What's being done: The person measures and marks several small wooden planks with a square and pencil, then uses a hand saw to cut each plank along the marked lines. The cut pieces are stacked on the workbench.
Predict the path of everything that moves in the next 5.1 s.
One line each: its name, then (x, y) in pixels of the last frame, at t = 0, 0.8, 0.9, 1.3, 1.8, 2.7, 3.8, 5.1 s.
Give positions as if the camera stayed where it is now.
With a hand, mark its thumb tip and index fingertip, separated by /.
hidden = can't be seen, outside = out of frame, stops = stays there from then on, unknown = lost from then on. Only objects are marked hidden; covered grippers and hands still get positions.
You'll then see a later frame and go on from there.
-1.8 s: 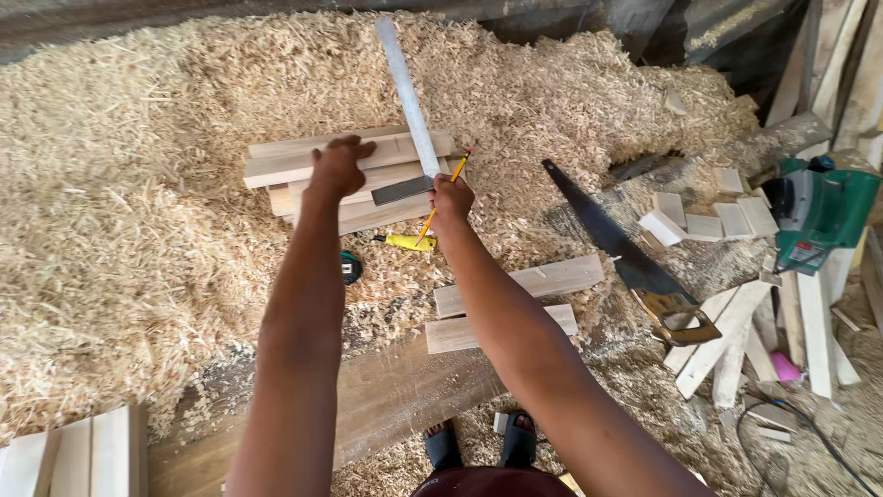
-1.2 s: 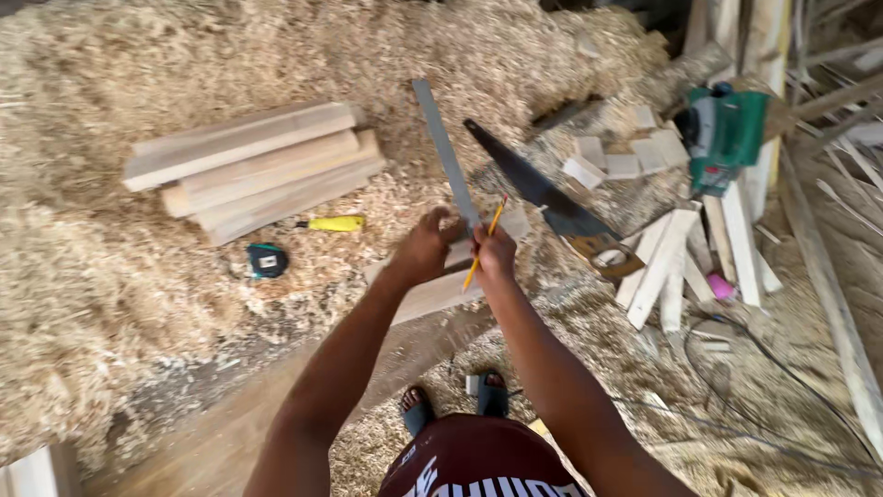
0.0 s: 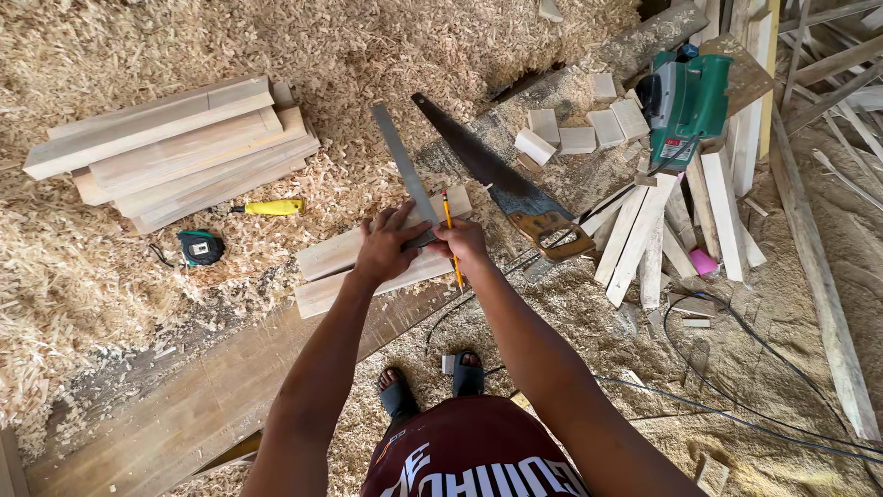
metal try square: (408, 177) (407, 174) (406, 174) (405, 176) (402, 176) (435, 146) (333, 101) (402, 210)
yellow pencil: (453, 240) (459, 213) (457, 216) (471, 213) (478, 222) (475, 206) (377, 173) (442, 284)
pale wooden plank: (384, 233) (384, 233) (384, 233) (384, 233) (384, 233) (344, 209) (150, 140) (173, 143)
left hand: (421, 256)/(432, 224) (416, 257)/(428, 227) (416, 257)/(429, 227) (417, 254)/(428, 224) (415, 252)/(426, 221) (366, 223)/(386, 199) (235, 133)/(208, 88) (408, 292)/(420, 264)
right hand: (429, 221)/(427, 221) (452, 207)/(447, 203) (449, 212)/(446, 209) (461, 205)/(457, 212) (466, 196)/(467, 219) (464, 174)/(463, 179) (364, 135)/(361, 138) (424, 258)/(422, 260)

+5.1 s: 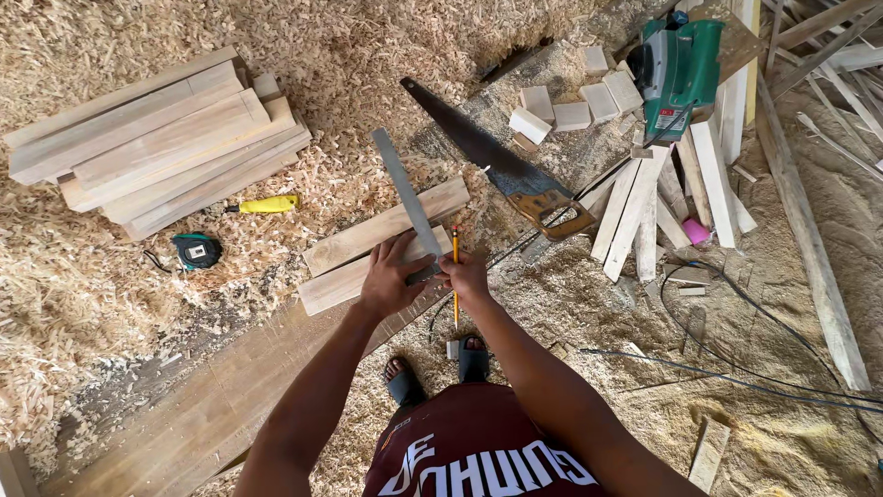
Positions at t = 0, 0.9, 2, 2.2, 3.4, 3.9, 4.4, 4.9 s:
metal try square: (410, 204) (411, 204) (413, 203) (413, 201) (326, 115) (213, 70) (206, 57) (273, 83)
yellow pencil: (455, 276) (489, 238) (467, 248) (477, 251) (438, 223) (397, 222) (402, 223) (479, 168)
pale wooden plank: (373, 272) (373, 272) (373, 272) (373, 272) (283, 207) (177, 144) (173, 130) (162, 130)
left hand: (422, 287)/(433, 257) (423, 288)/(435, 261) (423, 285)/(436, 259) (425, 285)/(436, 260) (343, 199)/(371, 188) (248, 153)/(254, 107) (247, 133)/(248, 85) (271, 102)/(269, 76)
right hand: (436, 251)/(434, 253) (484, 219)/(478, 227) (464, 248)/(462, 252) (470, 237)/(475, 253) (412, 201)/(413, 199) (370, 203)/(366, 196) (378, 198)/(373, 196) (453, 164)/(451, 157)

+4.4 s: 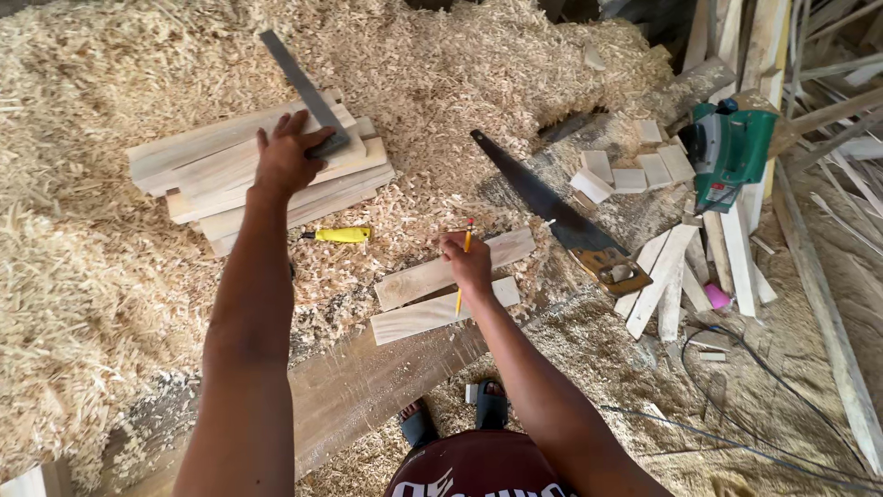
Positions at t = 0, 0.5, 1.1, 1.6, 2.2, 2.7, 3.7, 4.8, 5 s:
metal try square: (310, 94) (377, 125) (502, 276) (503, 287) (504, 288) (503, 288) (499, 275) (483, 188) (434, 150)
yellow pencil: (464, 265) (551, 221) (529, 294) (516, 296) (529, 249) (548, 258) (522, 281) (513, 209) (465, 172)
pale wooden plank: (450, 269) (450, 269) (450, 269) (450, 269) (450, 269) (450, 269) (450, 269) (422, 254) (359, 221)
left hand: (331, 165)/(342, 122) (371, 141)/(375, 118) (474, 244)/(478, 225) (479, 275)/(486, 243) (476, 277)/(484, 246) (479, 277)/(485, 246) (481, 278)/(485, 244) (442, 259)/(438, 227) (385, 224)/(382, 191)
right hand: (442, 238)/(438, 235) (526, 214)/(524, 207) (512, 297)/(510, 305) (507, 299)/(509, 308) (528, 240)/(520, 245) (543, 243)/(536, 251) (500, 305)/(520, 271) (488, 215)/(503, 198) (445, 186)/(456, 164)

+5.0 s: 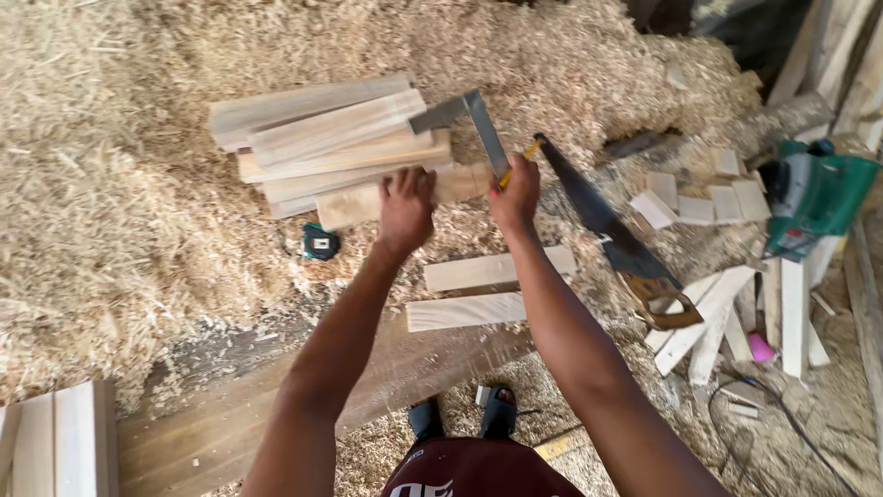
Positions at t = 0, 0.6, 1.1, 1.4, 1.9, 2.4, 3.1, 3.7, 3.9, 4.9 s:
metal try square: (490, 138) (411, 80) (435, 89) (489, 153) (530, 266) (543, 252) (522, 274) (527, 295) stops
yellow pencil: (517, 164) (440, 99) (463, 122) (521, 172) (554, 288) (564, 275) (541, 289) (555, 276) (554, 277) (566, 294)
pale wooden plank: (406, 196) (333, 139) (337, 134) (338, 125) stops
pale wavy-grained wooden plank: (476, 311) (476, 311) (476, 311) (476, 311) (474, 304) (478, 275) (469, 263) stops
left hand: (429, 204)/(432, 171) (372, 138)/(376, 112) (369, 128)/(372, 100) (411, 170)/(403, 120) (489, 283)/(478, 246) (505, 285)/(504, 251) (509, 278)/(515, 230) (511, 278)/(521, 241) stops
right hand: (494, 176)/(509, 155) (421, 111)/(428, 86) (438, 124)/(451, 114) (501, 181)/(509, 163) (527, 294)/(545, 282) (532, 278)/(554, 268) (512, 297)/(534, 284) (550, 272)/(545, 259) (551, 271)/(545, 259) (562, 279)/(550, 279)

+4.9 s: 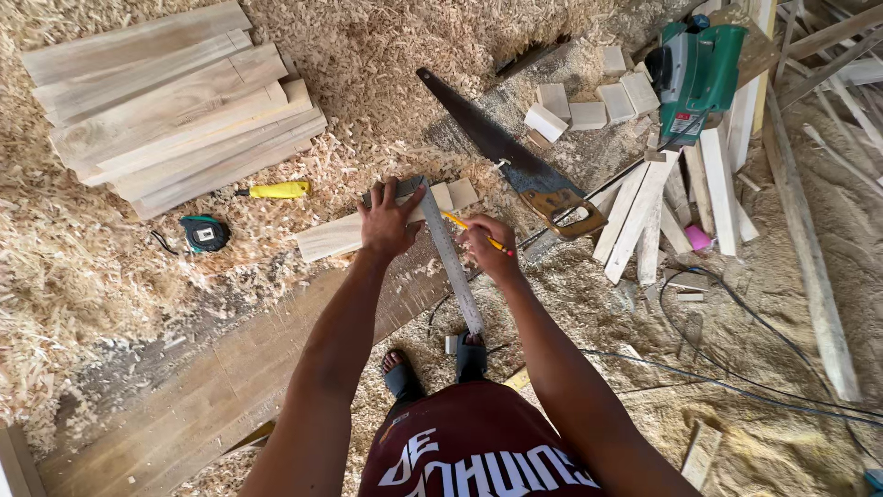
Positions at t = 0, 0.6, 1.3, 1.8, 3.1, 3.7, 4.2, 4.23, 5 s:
metal try square: (444, 243) (442, 209) (434, 175) (304, 66) (346, 80) (441, 187) (441, 226) (442, 227) (462, 241)
yellow pencil: (476, 232) (462, 229) (447, 203) (332, 107) (378, 114) (463, 215) (463, 250) (464, 249) (484, 231)
pale wavy-grained wooden plank: (374, 224) (374, 224) (366, 223) (219, 137) (188, 98) (179, 96) stops
left hand: (423, 228)/(426, 188) (406, 235)/(394, 186) (379, 226)/(383, 206) (254, 150)/(252, 120) (239, 97)/(221, 65) (411, 186)/(384, 144) (434, 235)/(420, 190) (435, 235)/(423, 188) (440, 228)/(437, 184)
right hand: (469, 218)/(459, 222) (445, 236)/(457, 216) (436, 200)/(445, 185) (303, 110)/(322, 85) (359, 122)/(365, 99) (448, 222)/(456, 203) (450, 256)/(455, 240) (450, 254)/(457, 239) (475, 224)/(475, 214)

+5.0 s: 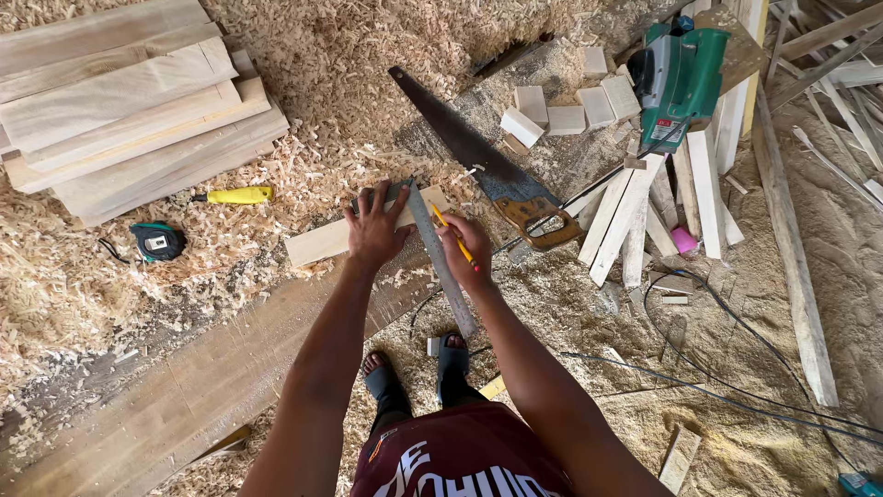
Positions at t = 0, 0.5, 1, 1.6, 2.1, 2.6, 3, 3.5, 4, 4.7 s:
metal try square: (433, 246) (434, 245) (435, 252) (425, 234) (497, 172) (494, 180) (499, 158) (454, 136) (428, 91) (418, 84)
yellow pencil: (454, 237) (453, 236) (454, 218) (443, 260) (505, 218) (504, 224) (509, 212) (464, 181) (439, 140) (431, 135)
yellowish wooden plank: (367, 226) (367, 226) (367, 226) (367, 226) (389, 234) (408, 257) (419, 276) (388, 214) (362, 166) (357, 142)
left hand: (411, 232)/(407, 187) (413, 233)/(406, 188) (412, 235)/(407, 190) (409, 235)/(401, 187) (407, 239)/(403, 211) (428, 259)/(419, 236) (435, 275)/(433, 258) (410, 217)/(402, 202) (380, 162)/(377, 150) (370, 136)/(370, 112)
right hand: (444, 230)/(445, 220) (443, 225)/(440, 216) (440, 211)/(433, 206) (430, 275)/(439, 237) (487, 222)/(506, 197) (490, 225)/(504, 203) (493, 211)/(505, 193) (456, 192)/(461, 168) (430, 144)/(434, 120) (426, 143)/(424, 119)

